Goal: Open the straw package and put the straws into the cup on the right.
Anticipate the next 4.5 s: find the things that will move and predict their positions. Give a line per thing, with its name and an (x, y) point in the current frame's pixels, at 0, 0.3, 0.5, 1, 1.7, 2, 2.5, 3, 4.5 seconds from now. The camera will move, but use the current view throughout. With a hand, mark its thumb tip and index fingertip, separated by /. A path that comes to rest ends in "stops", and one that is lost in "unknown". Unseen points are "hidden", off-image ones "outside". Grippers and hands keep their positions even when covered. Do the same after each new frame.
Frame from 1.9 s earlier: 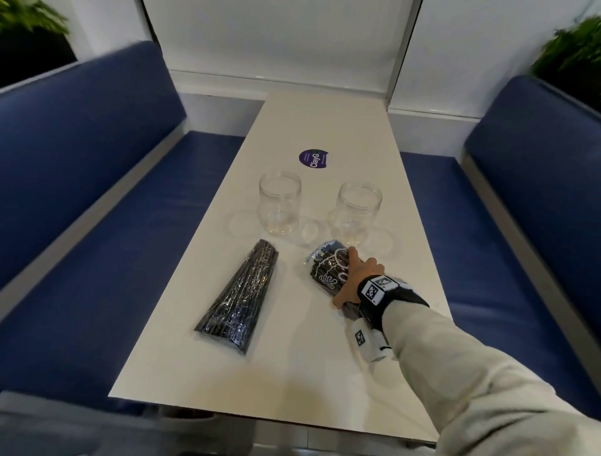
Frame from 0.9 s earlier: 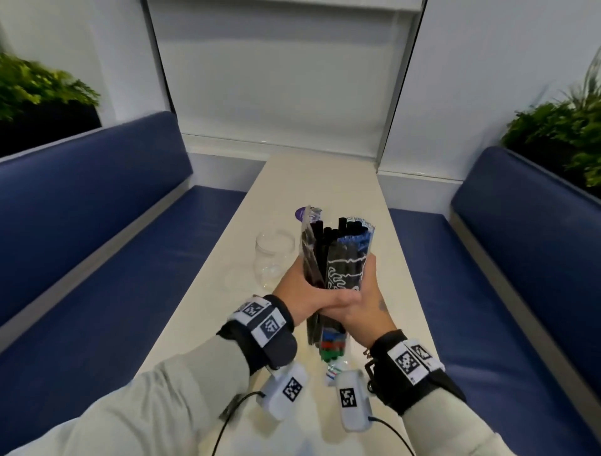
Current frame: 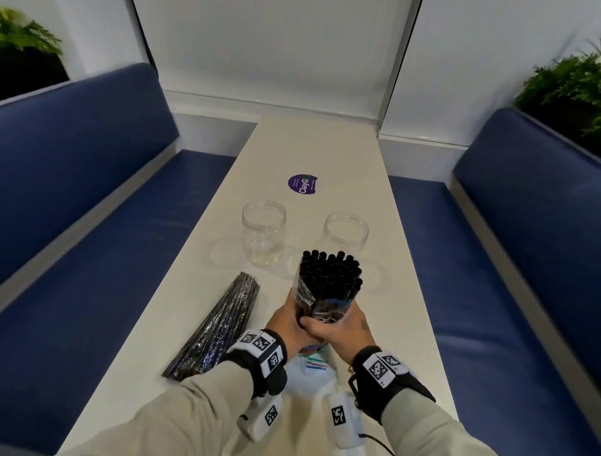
bundle of thick black straws: (326, 293) (324, 294) (326, 295) (312, 286) (344, 281) (369, 224) (385, 173) (373, 172) (348, 231)
printed plastic straw bag: (321, 317) (321, 316) (321, 313) (313, 317) (347, 313) (377, 256) (405, 137) (387, 141) (376, 172)
left hand: (333, 343)/(319, 293) (333, 329)/(307, 262) (346, 323)/(317, 276) (332, 298)/(322, 282) (364, 244)/(368, 255) (337, 213)/(360, 218) (362, 171)/(372, 169) (360, 210)/(354, 171) (362, 217)/(348, 183)
right hand: (301, 323)/(318, 292) (304, 324)/(313, 301) (299, 320)/(305, 295) (317, 335)/(317, 282) (355, 263)/(322, 245) (364, 234)/(369, 189) (360, 195)/(370, 170) (350, 184)/(367, 161) (356, 199)/(359, 190)

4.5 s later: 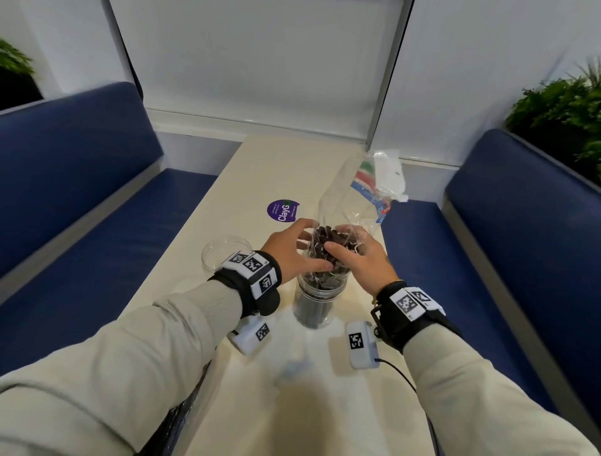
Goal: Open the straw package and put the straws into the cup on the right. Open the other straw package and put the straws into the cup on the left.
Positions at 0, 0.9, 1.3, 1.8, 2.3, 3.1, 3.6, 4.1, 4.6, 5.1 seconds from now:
bundle of thick black straws: (324, 273) (323, 272) (323, 272) hidden hidden (278, 294) stops
printed plastic straw bag: (349, 212) (295, 314) (262, 377) stops
bundle of thin black straws: (178, 418) (178, 418) (178, 418) (178, 418) (178, 418) (178, 418) (183, 381) (188, 336) (194, 279) (270, 261)
plain clear plastic straw bag: (178, 418) (178, 418) (178, 418) (178, 418) (178, 418) (178, 418) (182, 381) (186, 336) (192, 279) (238, 273)

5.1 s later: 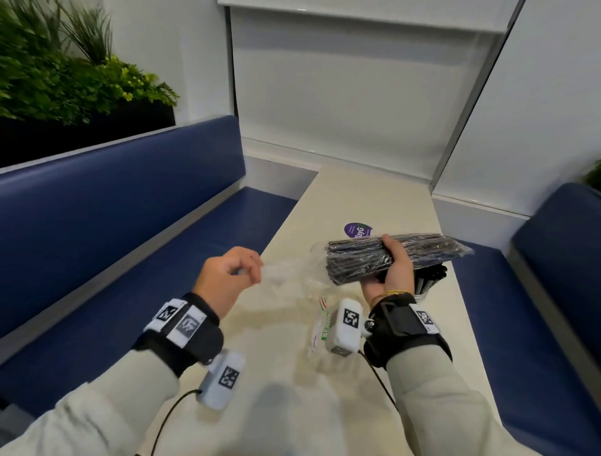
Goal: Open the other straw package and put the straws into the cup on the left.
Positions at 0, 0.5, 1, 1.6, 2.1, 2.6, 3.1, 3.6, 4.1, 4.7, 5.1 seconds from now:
bundle of thin black straws: (390, 257) (375, 243) (385, 227) (364, 221) (346, 227) (342, 251) (348, 223) (349, 211) (341, 207) (330, 246) (331, 259)
plain clear plastic straw bag: (374, 259) (364, 247) (390, 224) (363, 221) (346, 216) (338, 249) (346, 159) (367, 173) (353, 179) (342, 224) (339, 229)
left hand: (256, 282)/(258, 286) (296, 292)/(298, 282) (325, 288)/(318, 223) (362, 270)/(355, 237) (371, 233)/(366, 213) (377, 240)/(345, 214) (384, 212)/(376, 190) (381, 146)/(377, 153) (355, 155)/(357, 154) (342, 206)/(338, 205) (334, 218)/(330, 224)
right hand: (376, 237)/(378, 240) (358, 229)/(357, 227) (364, 216)/(373, 211) (376, 161)/(379, 143) (364, 148)/(357, 130) (324, 193)/(318, 172) (327, 245)/(334, 227) (325, 207)/(334, 192) (325, 208)/(336, 192) (318, 235)/(331, 224) (320, 233)/(330, 218)

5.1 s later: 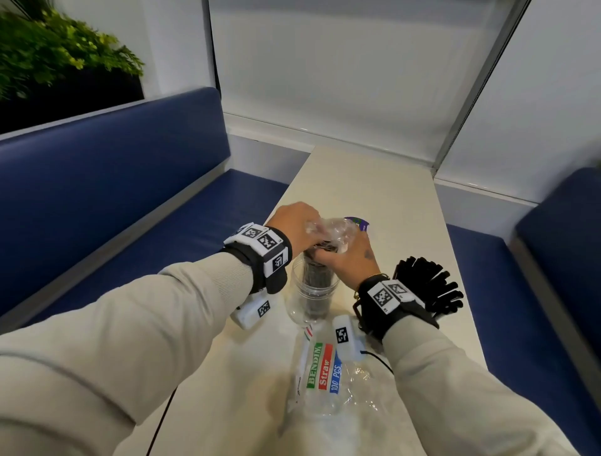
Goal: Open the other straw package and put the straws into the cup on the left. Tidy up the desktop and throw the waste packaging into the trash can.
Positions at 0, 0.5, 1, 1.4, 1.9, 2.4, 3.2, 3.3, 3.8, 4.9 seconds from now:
plain clear plastic straw bag: (330, 235) (325, 209) (323, 167) (301, 328) (320, 366) (311, 355) stops
left hand: (322, 231)/(317, 237) (305, 188)/(316, 180) (288, 116)/(281, 111) (259, 325)/(258, 327) (247, 368)/(245, 363) unknown
right hand: (305, 250)/(319, 226) (348, 194)/(356, 177) (369, 211)/(371, 211) (395, 309)/(388, 297) (333, 402)/(327, 381) unknown

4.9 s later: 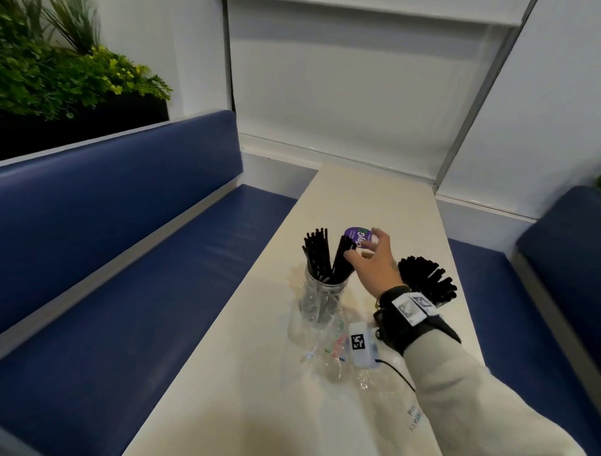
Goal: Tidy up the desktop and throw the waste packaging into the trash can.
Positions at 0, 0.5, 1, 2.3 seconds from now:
printed plastic straw bag: (357, 369) (357, 369) hidden outside
plain clear plastic straw bag: (327, 343) (327, 343) hidden (342, 425)

